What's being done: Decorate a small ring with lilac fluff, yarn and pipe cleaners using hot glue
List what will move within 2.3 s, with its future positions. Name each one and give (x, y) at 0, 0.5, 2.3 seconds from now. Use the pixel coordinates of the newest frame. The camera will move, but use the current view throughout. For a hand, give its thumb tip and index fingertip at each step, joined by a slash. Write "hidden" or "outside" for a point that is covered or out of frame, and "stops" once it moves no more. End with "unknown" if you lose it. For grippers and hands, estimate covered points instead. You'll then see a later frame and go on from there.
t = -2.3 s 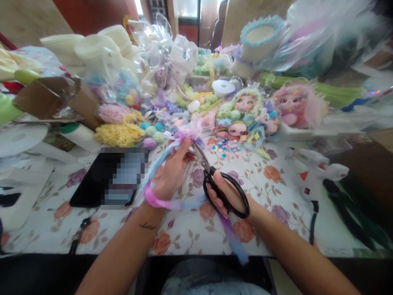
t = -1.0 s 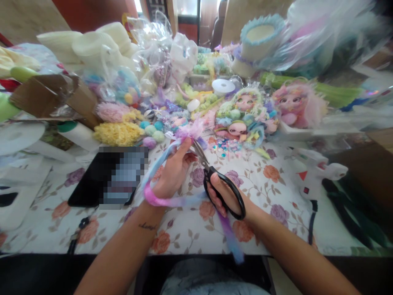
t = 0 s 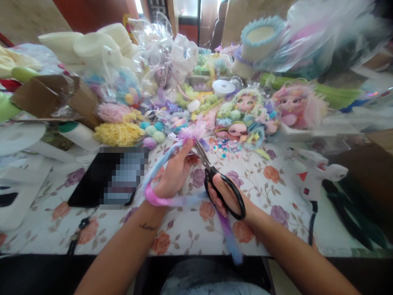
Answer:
black-handled scissors: (214, 178) (216, 177) (258, 183)
small ring with lilac fluff: (193, 134) (187, 136) (182, 141)
pink and blue fuzzy yarn strand: (157, 201) (155, 197) (161, 211)
left hand: (192, 139)/(196, 144) (184, 135)/(191, 141) (199, 148)/(182, 134)
right hand: (213, 173)/(216, 198) (218, 174)/(217, 197) (198, 163)/(206, 176)

